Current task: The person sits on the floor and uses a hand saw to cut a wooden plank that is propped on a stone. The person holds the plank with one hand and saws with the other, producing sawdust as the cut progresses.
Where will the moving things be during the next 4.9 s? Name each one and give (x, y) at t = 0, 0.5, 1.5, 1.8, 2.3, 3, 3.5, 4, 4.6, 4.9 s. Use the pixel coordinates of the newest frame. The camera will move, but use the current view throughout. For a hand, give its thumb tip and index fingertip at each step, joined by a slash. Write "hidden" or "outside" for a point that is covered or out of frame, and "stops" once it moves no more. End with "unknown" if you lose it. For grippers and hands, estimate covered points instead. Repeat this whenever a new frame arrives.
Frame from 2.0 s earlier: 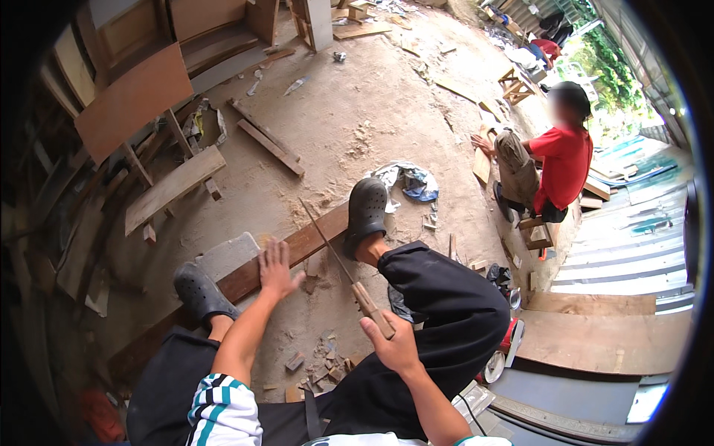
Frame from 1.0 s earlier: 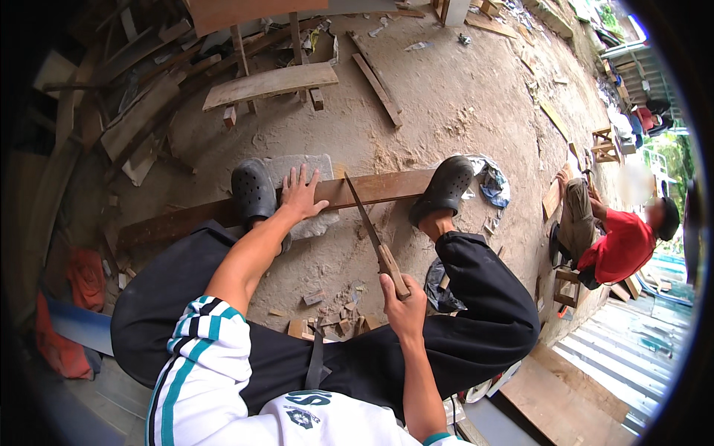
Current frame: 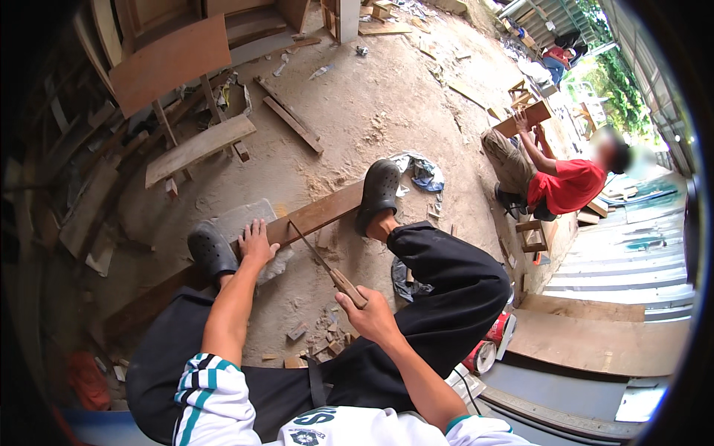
hand saw with wooden handle: (327, 266) (319, 249) (327, 273) (322, 264) (323, 272) (325, 274) (322, 259) (314, 244) (320, 266) (323, 278)
right hand: (337, 295)/(347, 302) (330, 271)/(338, 279) (341, 306)/(347, 312) (334, 294)/(341, 301) (338, 305)/(344, 311) (343, 308)/(347, 313) (339, 293)/(341, 295) (329, 276)/(334, 282) (333, 301)/(336, 303) (332, 309)/(335, 309)

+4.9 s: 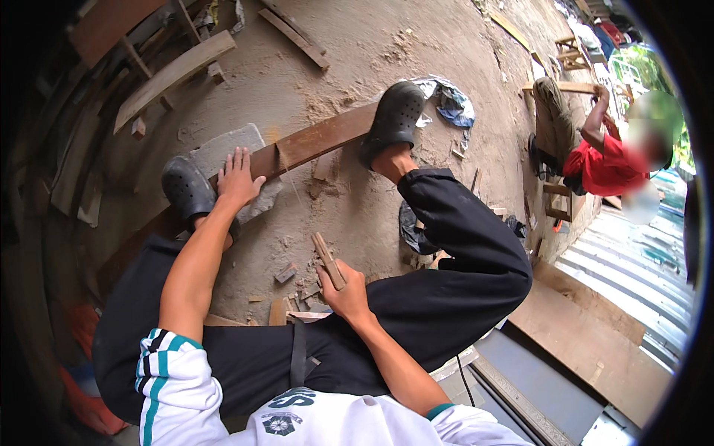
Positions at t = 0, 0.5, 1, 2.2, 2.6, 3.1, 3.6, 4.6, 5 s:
hand saw with wooden handle: (310, 223) (306, 196) (305, 188) (369, 217) (328, 215) (315, 214) (304, 192) (300, 181) (313, 212)
right hand: (317, 263)/(321, 262) (314, 240)/(318, 240) (313, 230)/(319, 230) (384, 271)/(387, 272) (347, 256)/(356, 260) (330, 251)/(342, 265) (319, 227)/(325, 238) (315, 220)/(318, 231) (331, 255)/(334, 265)

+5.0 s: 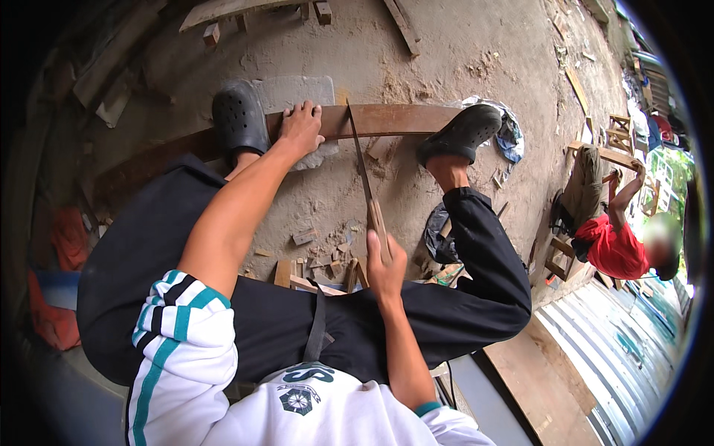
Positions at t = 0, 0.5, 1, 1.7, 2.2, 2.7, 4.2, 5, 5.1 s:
hand saw with wooden handle: (367, 187) (370, 206) (363, 157) (363, 165) (365, 162) (367, 159) (366, 144) (369, 174) (373, 165)
left hand: (320, 138)/(317, 106) (319, 138)/(317, 106) (322, 137)/(320, 105) (321, 138)/(318, 105) (323, 140)/(318, 106) (323, 139)/(322, 107) (318, 133)/(322, 98) (316, 125)/(319, 96) (321, 129)/(325, 99)
right hand: (372, 235)/(369, 246) (374, 248)/(372, 259) (367, 206)/(364, 216) (365, 213)/(364, 226) (366, 205)/(366, 221) (367, 198)/(369, 213) (364, 174)/(367, 189) (373, 211)/(375, 233) (376, 204)/(376, 223)

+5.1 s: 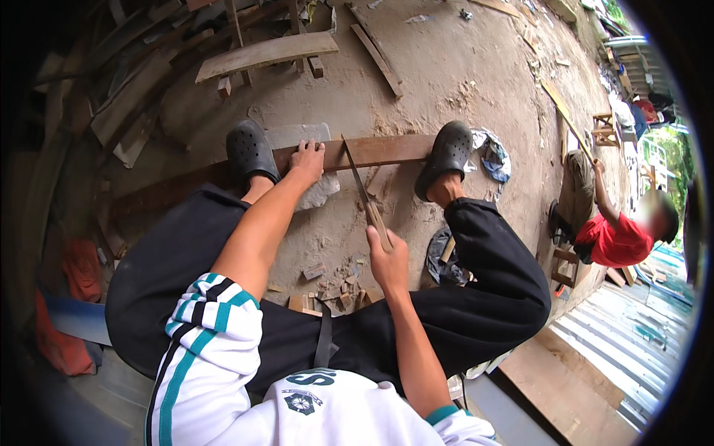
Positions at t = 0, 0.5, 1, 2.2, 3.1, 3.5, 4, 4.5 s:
hand saw with wooden handle: (366, 196) (369, 207) (367, 211) (364, 212) (365, 192) (361, 187) (360, 186) (364, 226)
right hand: (372, 229)/(374, 247) (377, 243)/(380, 260) (370, 246)/(373, 262) (369, 247)/(371, 261) (372, 228)/(374, 241) (367, 224)/(369, 241) (365, 223)/(366, 237) (366, 259)/(365, 270)

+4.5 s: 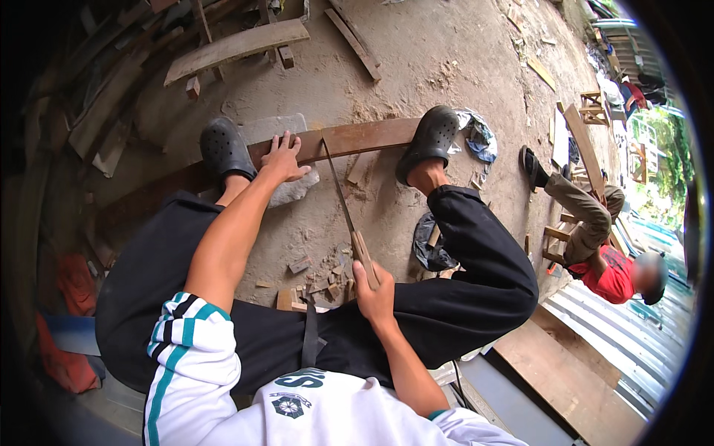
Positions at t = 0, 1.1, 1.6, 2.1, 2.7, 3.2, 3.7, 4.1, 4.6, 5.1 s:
hand saw with wooden handle: (349, 219) (340, 193) (345, 214) (383, 223) (407, 203) (374, 202) (357, 204) (355, 208) (346, 189) (343, 183)
right hand: (353, 253)/(353, 264) (349, 234)/(350, 244) (349, 248)/(350, 258) (393, 276)/(392, 286) (412, 256)/(417, 252) (390, 247)/(389, 246) (368, 242)/(372, 252) (363, 240)/(367, 253) (353, 225)/(357, 236) (346, 228)/(350, 234)

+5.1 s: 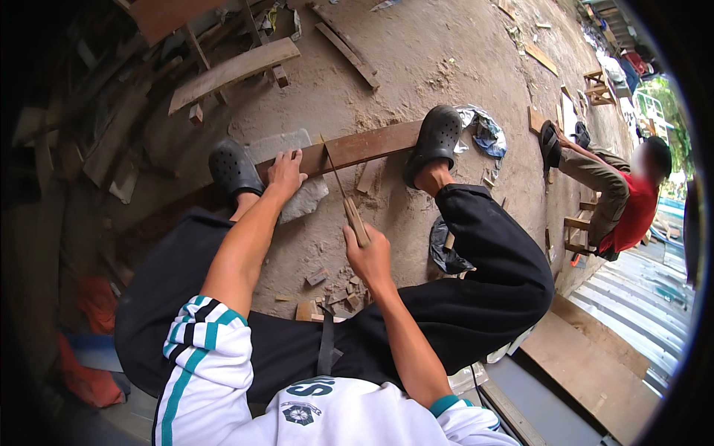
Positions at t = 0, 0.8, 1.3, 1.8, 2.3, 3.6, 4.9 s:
hand saw with wooden handle: (344, 194) (351, 224) (347, 213) (341, 193) (343, 226) (345, 193) (341, 183)
right hand: (351, 238)/(356, 244) (357, 260)/(361, 262) (357, 257)/(361, 263) (349, 240)/(352, 241) (352, 267)/(351, 263) (355, 245)/(355, 245) (349, 229)/(351, 232)

